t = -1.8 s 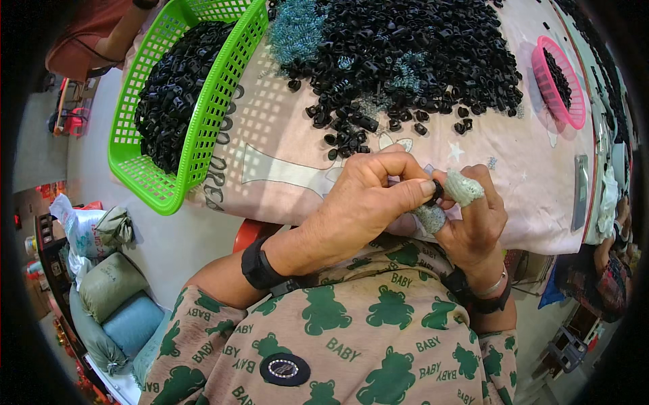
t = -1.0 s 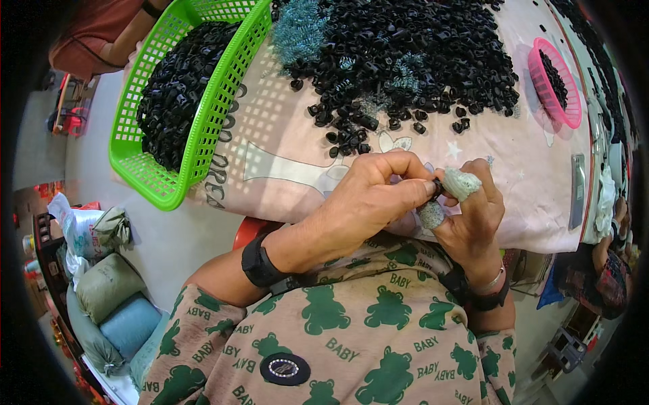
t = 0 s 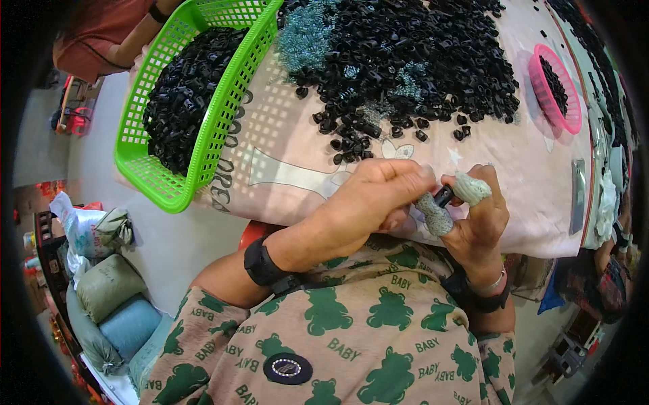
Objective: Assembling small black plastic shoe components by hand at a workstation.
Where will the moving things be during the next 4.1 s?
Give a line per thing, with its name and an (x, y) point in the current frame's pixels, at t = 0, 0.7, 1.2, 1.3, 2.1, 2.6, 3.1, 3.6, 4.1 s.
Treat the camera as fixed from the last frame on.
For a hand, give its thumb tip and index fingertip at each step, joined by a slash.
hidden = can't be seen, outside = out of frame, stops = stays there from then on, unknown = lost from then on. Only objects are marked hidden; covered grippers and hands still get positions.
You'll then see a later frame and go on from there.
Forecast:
left hand: (430, 175)/(437, 194) (186, 63)/(246, 56) (443, 189)/(440, 196) (450, 194)/(444, 201) (440, 191)/(437, 201) (439, 192)/(439, 202) (440, 197)/(438, 206) stops
right hand: (423, 201)/(446, 178) (488, 172)/(498, 154) (508, 165)/(510, 149) (498, 160)/(498, 140) (489, 147)/(471, 108) (489, 136)/(467, 105) (499, 167)/(480, 135) (500, 156)/(489, 132) (485, 152)/(472, 129)

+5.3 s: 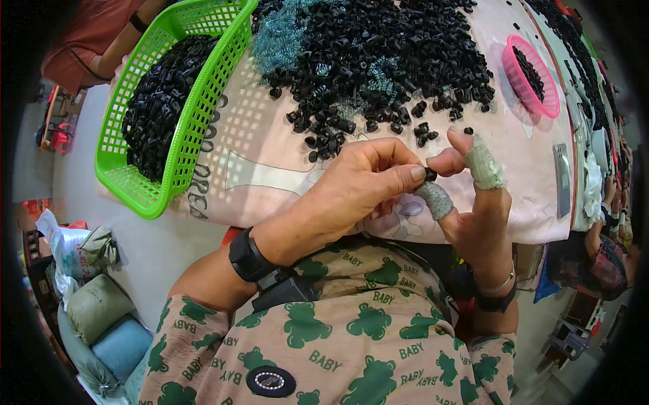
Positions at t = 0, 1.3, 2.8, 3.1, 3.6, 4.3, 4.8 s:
black plastic cord lock housing: (429, 174) (419, 182) (424, 201) (423, 201) (423, 200) (422, 198) (424, 185)
left hand: (421, 170)/(422, 173) (422, 185)/(420, 177) (427, 207)/(427, 208) unknown
right hand: (427, 187)/(450, 135) (433, 202)/(434, 182) (489, 159)/(479, 136) (488, 164)/(480, 148) (479, 149)/(468, 128) (479, 155)/(474, 140) (475, 146)/(478, 133)

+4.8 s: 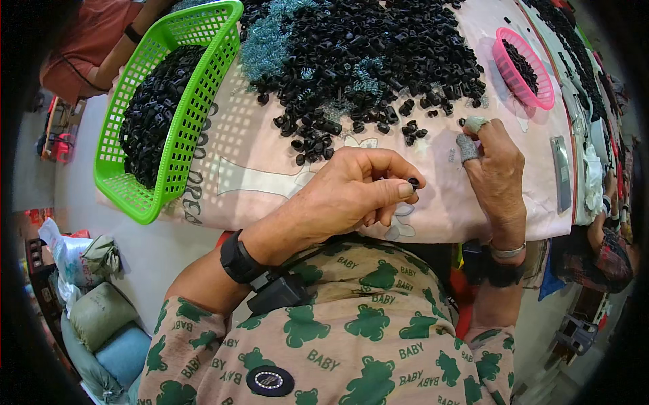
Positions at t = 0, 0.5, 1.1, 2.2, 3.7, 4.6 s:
black plastic cord lock housing: (414, 183) (418, 177) (409, 172) (407, 180) (408, 167) (405, 169)
left hand: (410, 188)/(417, 186) (409, 179)/(414, 177) (404, 168)/(413, 169) (404, 174)/(410, 175) (396, 164)/(404, 163) (401, 170)/(404, 169)
right hand: (468, 142)/(470, 129) (436, 173)/(434, 149) (411, 193)/(412, 155) (404, 187)/(412, 160) (423, 181)/(418, 158) (406, 181)/(414, 157)

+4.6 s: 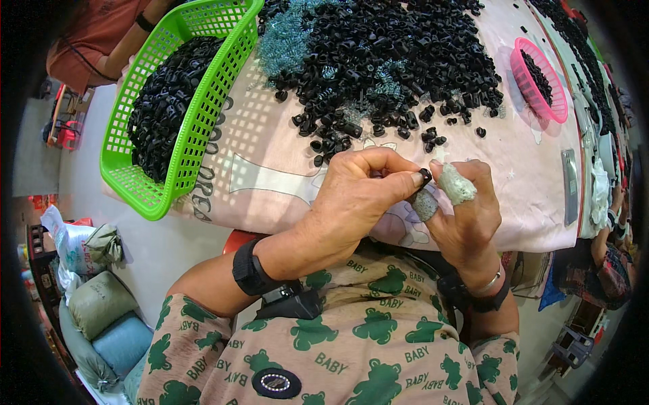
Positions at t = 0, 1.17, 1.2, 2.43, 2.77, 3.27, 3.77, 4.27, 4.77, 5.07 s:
small metal spring: hidden (422, 158) (422, 158) (418, 175) (423, 166) (426, 162) (426, 163) (423, 161) (428, 166) (431, 172)
small black plastic plunger: hidden hidden hidden hidden hidden hidden hidden (462, 150) (449, 156) (443, 160)
left hand: (420, 178)/(423, 176) (420, 167)/(420, 167) (420, 167)/(420, 167) (418, 179)/(421, 177) (420, 173)/(423, 169) (423, 169)/(424, 166) (421, 169)/(425, 165) (420, 167)/(428, 146) (418, 169)/(425, 164) (420, 176)/(425, 169)
right hand: (423, 188)/(434, 165) (465, 158)/(464, 133) (469, 154)/(468, 128) (443, 195)/(432, 169) (474, 159)/(466, 132) (471, 151)/(460, 134) (475, 153)/(473, 137) (471, 155)/(464, 136) (462, 162)/(453, 143) (455, 165)/(447, 146)

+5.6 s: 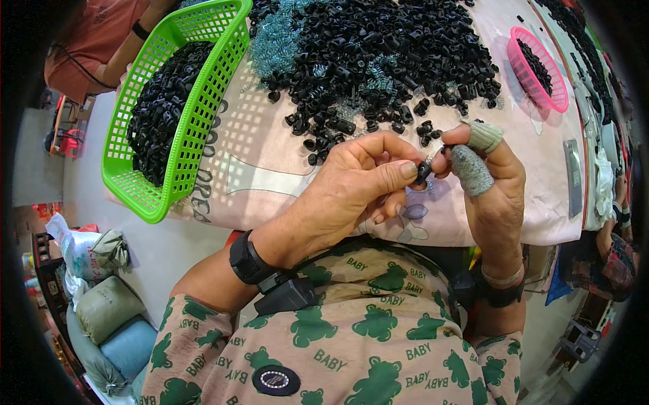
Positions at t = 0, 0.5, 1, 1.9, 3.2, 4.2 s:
small black plastic plunger: (445, 149) (437, 153) (438, 156) (434, 159) (432, 166) (427, 158)
right hand: (452, 158)/(445, 135) (447, 159)/(441, 137) (447, 165)/(443, 141) (445, 166)/(439, 146) (441, 170)/(432, 154) (415, 191)/(423, 143)

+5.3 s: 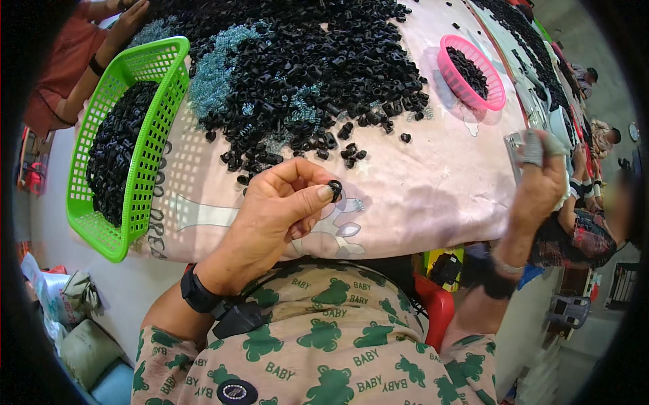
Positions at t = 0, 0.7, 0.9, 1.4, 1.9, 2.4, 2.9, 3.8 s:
small pink basket of black parts: (472, 72) (472, 72) (472, 72) (472, 72) (472, 72) (473, 69) (491, 129) (483, 120)
left hand: (329, 189)/(328, 185) (330, 192)/(326, 187) (332, 194)/(329, 188) (334, 193)/(334, 189) (329, 191)/(337, 184) (327, 188)/(334, 183) (333, 190)/(338, 188) (336, 193)/(342, 190)
right hand: (529, 141)/(531, 130) (534, 155)/(535, 146) (540, 101)/(544, 94) (450, 137)/(448, 123) (450, 109)/(449, 94) (489, 91)/(467, 97) (515, 169)/(500, 172) (412, 130)/(385, 113)

